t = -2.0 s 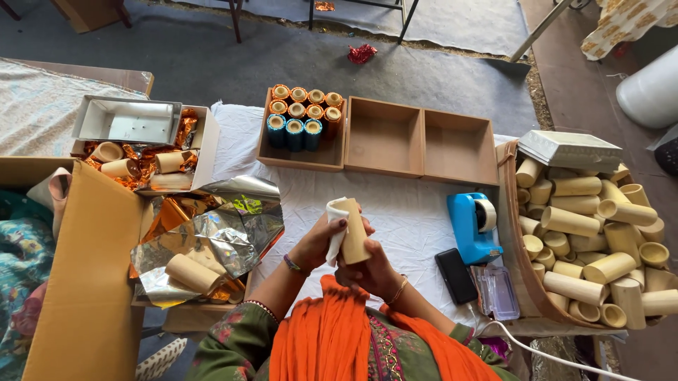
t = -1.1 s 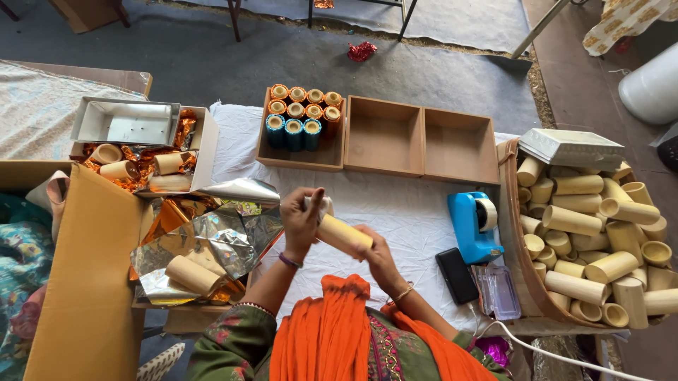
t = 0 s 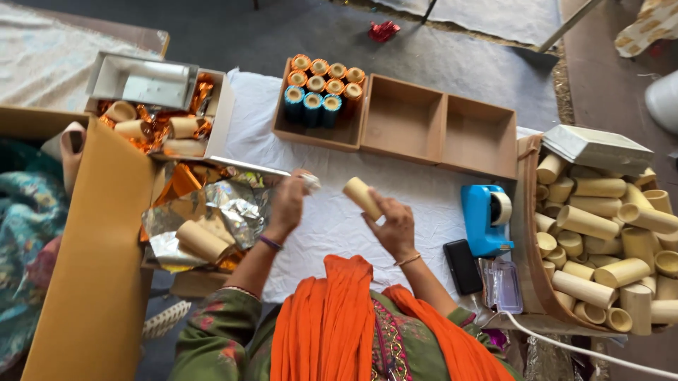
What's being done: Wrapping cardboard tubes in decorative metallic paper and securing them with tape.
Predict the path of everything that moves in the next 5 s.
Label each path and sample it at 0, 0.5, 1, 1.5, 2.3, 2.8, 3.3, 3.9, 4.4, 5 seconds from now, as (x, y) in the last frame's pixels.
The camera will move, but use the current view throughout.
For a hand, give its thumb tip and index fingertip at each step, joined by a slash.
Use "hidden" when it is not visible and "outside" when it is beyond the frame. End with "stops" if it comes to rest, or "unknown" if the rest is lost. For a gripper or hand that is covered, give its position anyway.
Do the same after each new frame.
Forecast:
cardboard tube: (363, 198) (368, 205) (366, 205) (367, 206) (363, 209) (363, 209) hidden hidden (375, 206) (425, 216)
white wiping cloth: (309, 182) (198, 210) hidden hidden (194, 207) stops
cardboard tube: (203, 241) (203, 241) (203, 241) (203, 241) (203, 241) (150, 251) (212, 205) (222, 214) stops
blue and silver foil sheet: (207, 217) (207, 217) (201, 220) (201, 211) (231, 215) (286, 217) (335, 213) (354, 209) (343, 191) (386, 207)
left hand: (300, 178)/(310, 180) (187, 207)/(181, 199) (233, 211)/(209, 190) (184, 198)/(183, 200) (268, 214)/(265, 205) (174, 252)/(137, 241) (215, 220)/(201, 193) (333, 245)/(336, 220) (333, 240)/(325, 220) (344, 243)/(349, 225)
right hand: (362, 216)/(369, 189) (368, 220)/(377, 192) (362, 228)/(371, 195) (365, 229)/(372, 196) (275, 236)/(280, 193) (327, 209)/(329, 201) (367, 210)/(370, 208) (390, 200)/(400, 181) (372, 224)/(380, 205) (433, 216)/(427, 202)

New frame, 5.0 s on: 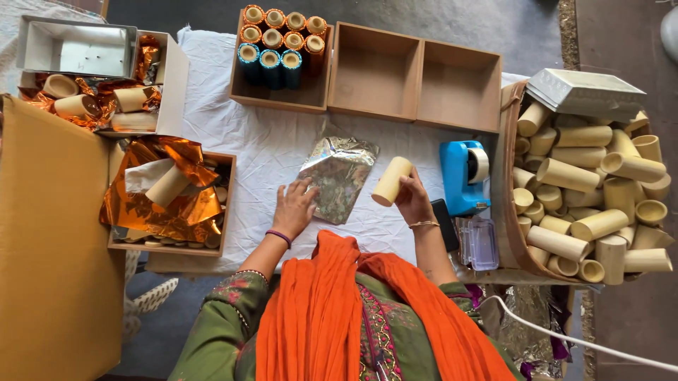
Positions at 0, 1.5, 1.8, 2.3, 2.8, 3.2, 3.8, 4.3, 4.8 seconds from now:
cardboard tube: (391, 181) (313, 166) (310, 176) (317, 175) (320, 176) (328, 175) (324, 176) (319, 174) (330, 175)
blue and silver foil sheet: (337, 178) (325, 161) (324, 159) (328, 150) (329, 155) stops
left hand: (313, 208)/(318, 189) (307, 219)/(304, 201) (307, 217)/(302, 203) (304, 183)/(303, 179) (305, 167)/(302, 165) (311, 174)/(308, 169) (309, 175)/(309, 170) (312, 187)/(310, 172) (313, 184)/(311, 171)
right hand: (402, 180)/(398, 164) (319, 176)/(313, 152) (321, 187)/(308, 166) (321, 196)/(319, 162) (327, 180)/(328, 170) (347, 168)/(344, 160) (322, 187)/(315, 174) (319, 184)/(314, 173) (447, 162)/(447, 161)

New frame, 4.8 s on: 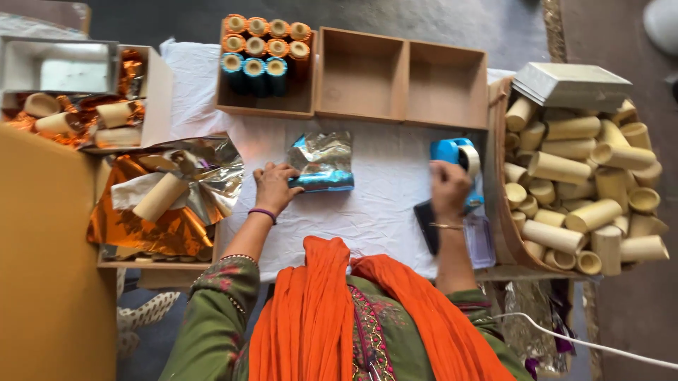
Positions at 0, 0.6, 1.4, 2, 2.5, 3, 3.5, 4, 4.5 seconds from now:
cardboard tube: (319, 181) (319, 180) (320, 178) (320, 177) (319, 176) (313, 181) (303, 183) stops
right hand: (435, 163)/(435, 162) (475, 190)/(478, 191) (477, 204)/(486, 199) (480, 202)/(487, 199) (479, 201)/(479, 198) (320, 189)/(315, 166) (306, 188)/(304, 161) (316, 173)/(316, 165) (306, 180)/(304, 176)

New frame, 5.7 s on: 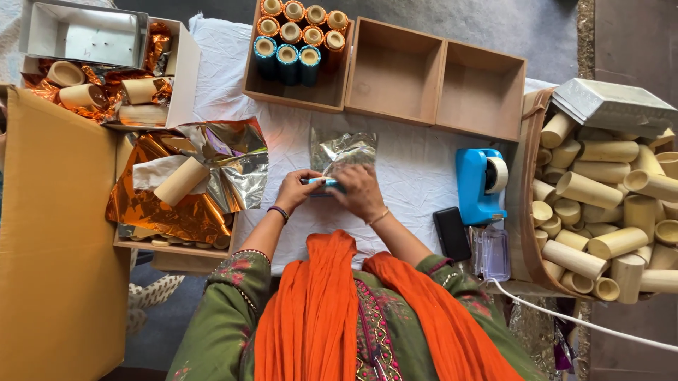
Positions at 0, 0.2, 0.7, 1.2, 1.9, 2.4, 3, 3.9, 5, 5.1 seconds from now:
cardboard tube: (329, 184) (336, 182) (337, 170) (340, 158) (339, 149) (335, 139) (334, 149) (335, 135) (344, 131) (344, 130)
blue and silver foil sheet: (342, 159) (343, 159) (344, 154) (345, 151) (343, 146) (335, 139) (334, 149) (335, 135) (346, 130) (346, 131)
left hand: (321, 182)/(320, 176) (314, 170)/(313, 167) (320, 178)/(314, 150) (316, 154)/(320, 148) (309, 141)/(307, 136) (322, 153)/(325, 131) (322, 161)/(323, 135) (319, 142)/(323, 126) (328, 127)/(326, 113) (329, 133)/(326, 116)
right hand: (332, 188)/(333, 178) (334, 191)/(332, 175) (339, 166)/(334, 155) (338, 172)/(336, 149) (338, 158)/(341, 138) (341, 139)/(341, 129) (341, 158)/(345, 140) (356, 151)/(345, 130) (350, 138)/(341, 129) (349, 138)/(342, 128)

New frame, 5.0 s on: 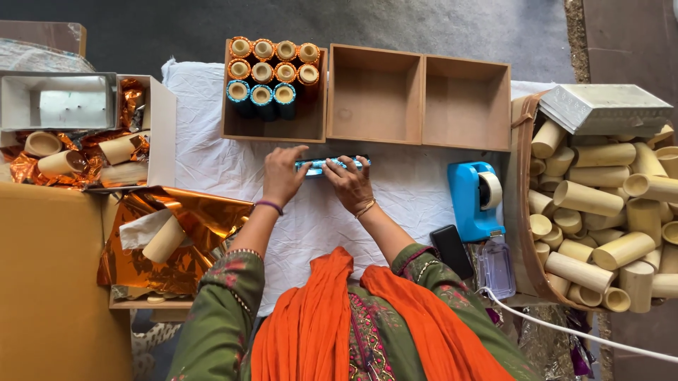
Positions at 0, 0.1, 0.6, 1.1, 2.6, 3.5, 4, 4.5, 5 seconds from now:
cardboard tube: (327, 167) (328, 166) (331, 161) (358, 181) (372, 240) (374, 234) (389, 258) (372, 226) (360, 243)
blue and silver foil sheet: (329, 166) (330, 166) (334, 160) (360, 179) (372, 238) (374, 232) (387, 259) (370, 224) (359, 241)
left hand: (311, 165)/(307, 151) (313, 169)/(308, 153) (315, 183)/(304, 173) (341, 211)/(342, 205) (369, 232)/(373, 223) (370, 238)/(371, 221) (368, 267)/(375, 247) (362, 247)/(358, 197) (364, 256)/(366, 221)
right hand: (334, 174)/(324, 165) (333, 174)/(324, 165) (356, 194)/(362, 182) (351, 196)/(352, 185) (370, 255)/(389, 240) (372, 250)/(380, 237) (380, 280)/(425, 231) (405, 228)/(391, 211) (362, 279)/(377, 234)

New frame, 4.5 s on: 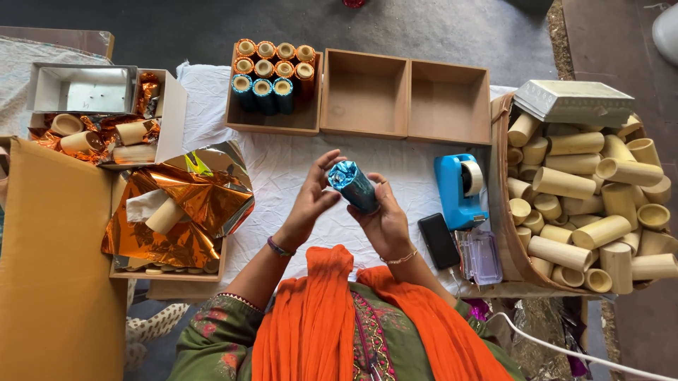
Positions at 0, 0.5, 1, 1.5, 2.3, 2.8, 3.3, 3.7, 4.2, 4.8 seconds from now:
cardboard tube: (354, 187) (340, 195) (355, 206) (355, 185) (334, 204) (327, 207) (335, 208) (332, 200) (329, 207) (332, 199)
blue and silver foil sheet: (352, 185) (339, 193) (355, 201) (358, 179) (329, 196) (318, 184) (319, 178) (320, 176) (326, 175) (322, 165)
left hand: (340, 194)/(339, 154) (342, 203)/(345, 176) (362, 221)/(369, 202) (363, 212)/(360, 192) (305, 179)/(302, 183) (299, 154)/(301, 152) (331, 211)/(322, 184) (322, 199)/(317, 183) (314, 182)/(319, 162) (327, 202)/(322, 188)
right hand: (382, 187)/(371, 175) (344, 233)/(355, 187) (349, 233)/(374, 179) (361, 225)/(374, 162) (340, 205)/(357, 178) (341, 214)/(331, 192) (344, 217)/(346, 185) (348, 204)/(337, 186) (341, 210)/(332, 196) (340, 189)/(337, 184)

